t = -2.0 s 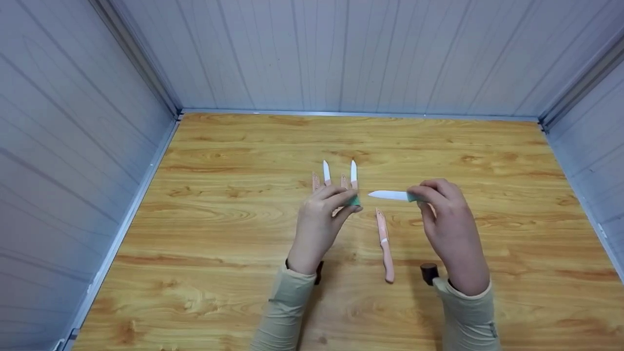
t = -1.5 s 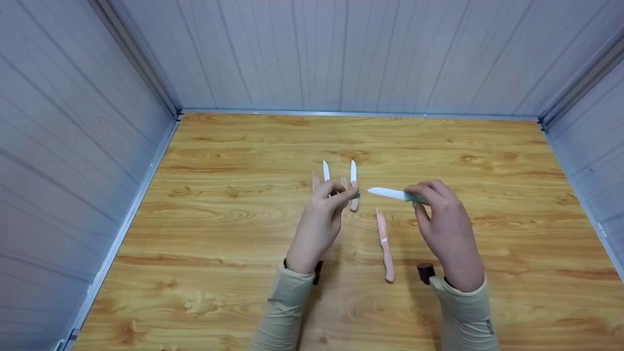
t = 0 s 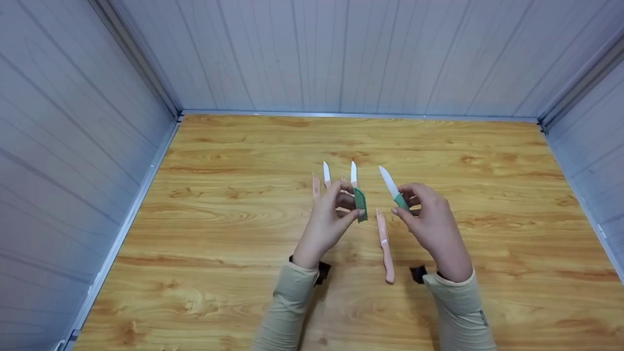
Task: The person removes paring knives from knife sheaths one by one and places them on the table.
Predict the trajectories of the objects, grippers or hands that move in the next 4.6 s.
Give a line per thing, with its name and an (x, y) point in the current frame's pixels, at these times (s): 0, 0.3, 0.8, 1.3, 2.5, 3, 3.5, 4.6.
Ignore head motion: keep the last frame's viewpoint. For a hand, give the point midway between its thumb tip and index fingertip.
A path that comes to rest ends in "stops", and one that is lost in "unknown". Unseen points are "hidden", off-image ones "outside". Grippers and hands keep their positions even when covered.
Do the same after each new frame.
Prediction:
green-handled paring knife: (398, 198) (393, 199) (392, 197) (392, 198) (390, 195) (389, 190) (385, 186) (384, 185)
green knife sheath: (361, 205) (360, 204) (360, 205) (360, 205) (365, 192) (367, 190) (370, 185) (371, 185)
left hand: (356, 200) (357, 200) (357, 198) (356, 198) (361, 187) (362, 184) (365, 180) (365, 179)
right hand: (392, 200) (387, 199) (386, 196) (386, 197) (388, 194) (386, 188) (384, 183) (382, 182)

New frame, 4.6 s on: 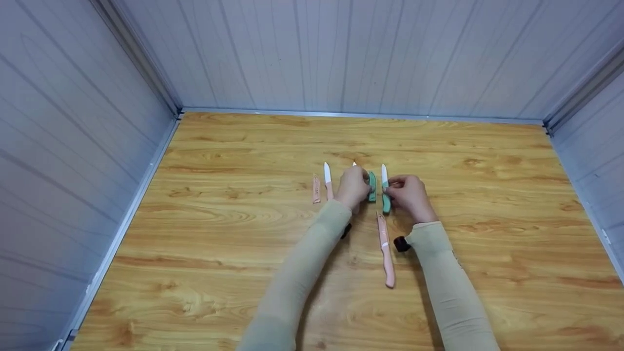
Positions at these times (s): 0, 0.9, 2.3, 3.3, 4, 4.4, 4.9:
left hand: (366, 181) (367, 183) (366, 183) (371, 184) (378, 187) (378, 191) (379, 199)
right hand: (383, 184) (383, 185) (383, 185) (388, 184) (386, 191) (383, 204) (382, 223)

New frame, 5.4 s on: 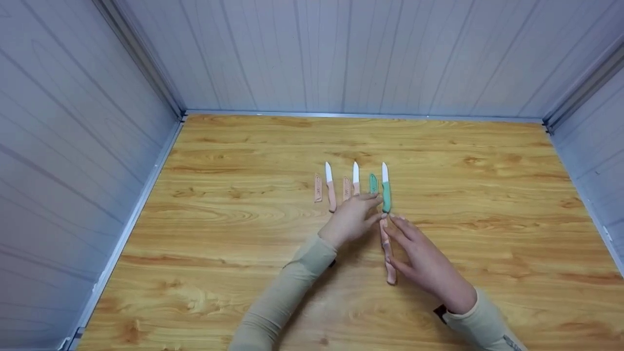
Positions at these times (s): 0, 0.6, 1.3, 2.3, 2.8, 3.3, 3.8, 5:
left hand: (381, 205) (383, 217) (387, 228) (382, 236) stops
right hand: (382, 238) (384, 264) (379, 279) (380, 277) (379, 272) (383, 270) stops

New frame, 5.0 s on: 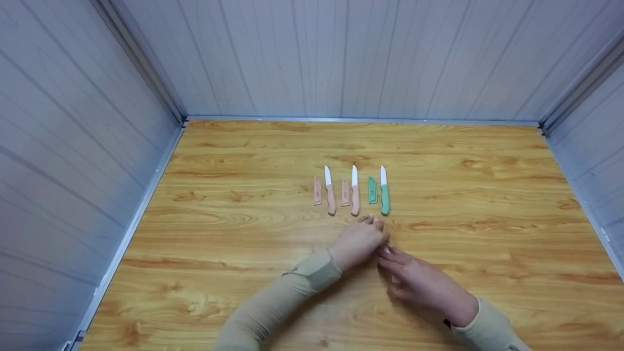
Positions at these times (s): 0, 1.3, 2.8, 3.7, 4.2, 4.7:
pink-handled paring knife: (389, 249) (389, 233) (384, 220) (382, 215) (384, 211) (379, 209)
left hand: (379, 238) (374, 223) (374, 216) (374, 212) (375, 208) (369, 202)
right hand: (383, 271) (390, 255) (384, 225) (381, 217) (384, 210) (377, 205)

